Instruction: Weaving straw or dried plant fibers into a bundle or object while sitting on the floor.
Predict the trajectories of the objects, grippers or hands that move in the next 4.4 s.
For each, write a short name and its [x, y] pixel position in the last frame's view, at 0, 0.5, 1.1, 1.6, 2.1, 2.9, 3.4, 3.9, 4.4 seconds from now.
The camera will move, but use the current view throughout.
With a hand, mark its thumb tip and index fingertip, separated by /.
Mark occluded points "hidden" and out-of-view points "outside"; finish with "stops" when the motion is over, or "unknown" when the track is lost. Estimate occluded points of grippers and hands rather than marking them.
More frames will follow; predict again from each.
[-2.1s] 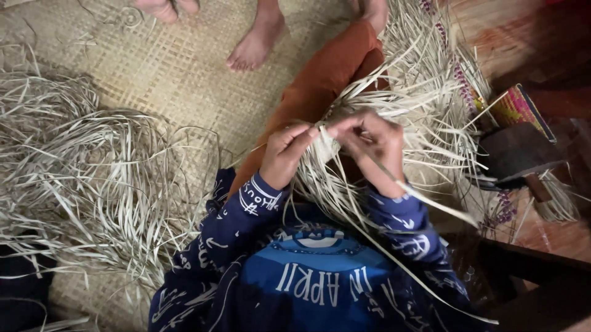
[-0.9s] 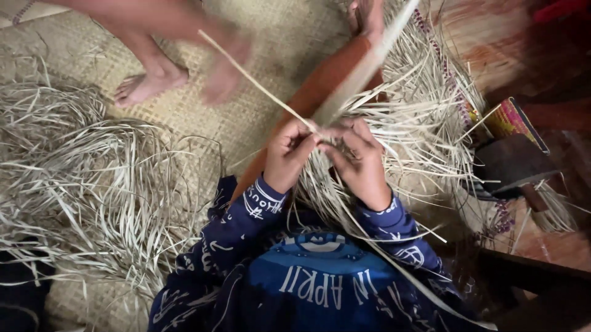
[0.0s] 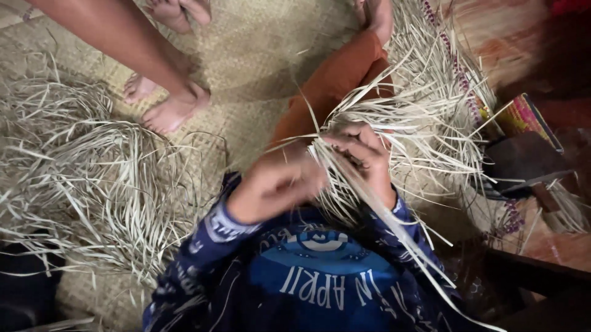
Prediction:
partly woven straw piece with long loose strands: [328, 149] [329, 154] [322, 160] [323, 161] [323, 158] [315, 157] [321, 159] [327, 152] [327, 157]
left hand: [317, 188]/[321, 189] [317, 152]/[314, 151] [312, 159]/[311, 158] [315, 161]/[317, 162] [313, 154]/[294, 165] [307, 158]/[305, 149] [311, 156]/[315, 152] [317, 157]/[315, 152] [322, 155]/[318, 153]
right hand: [329, 149]/[326, 137] [329, 148]/[327, 139] [320, 150]/[320, 147] [323, 172]/[317, 168] [319, 181]/[310, 176] [312, 156]/[308, 145] [323, 162]/[324, 158] [326, 189]/[314, 181] [324, 148]/[317, 145]

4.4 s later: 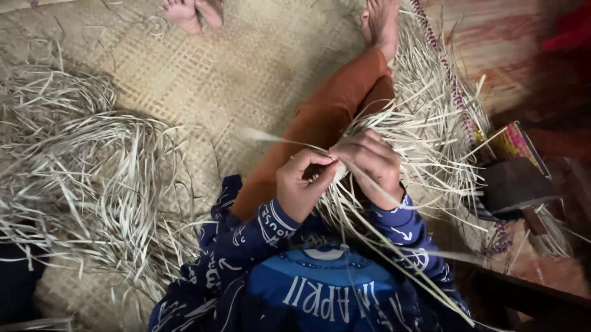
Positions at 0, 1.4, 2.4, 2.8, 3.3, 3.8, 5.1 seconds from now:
left hand: [333, 164]/[330, 162] [332, 156]/[314, 162] [345, 163]/[343, 149] [339, 159]/[338, 156] [338, 160]/[336, 159] [323, 152]/[315, 160] [345, 166]/[313, 169]
right hand: [339, 156]/[331, 153] [348, 149]/[344, 145] [355, 143]/[351, 127] [356, 147]/[353, 148] [349, 153]/[349, 151] [325, 189]/[321, 189] [330, 160]/[336, 159]

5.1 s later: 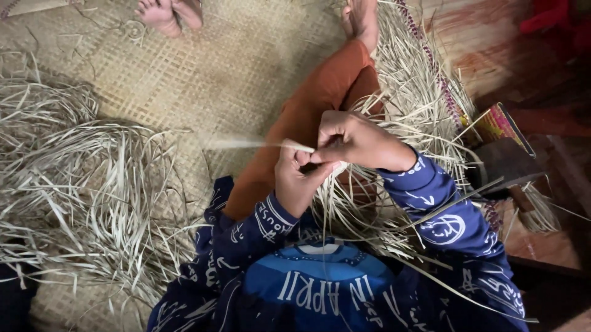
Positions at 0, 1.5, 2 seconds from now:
left hand: [333, 159]/[301, 164] [324, 156]/[321, 154] [327, 164]/[325, 154]
right hand: [318, 155]/[323, 153] [331, 198]/[327, 196] [334, 211]/[330, 205]

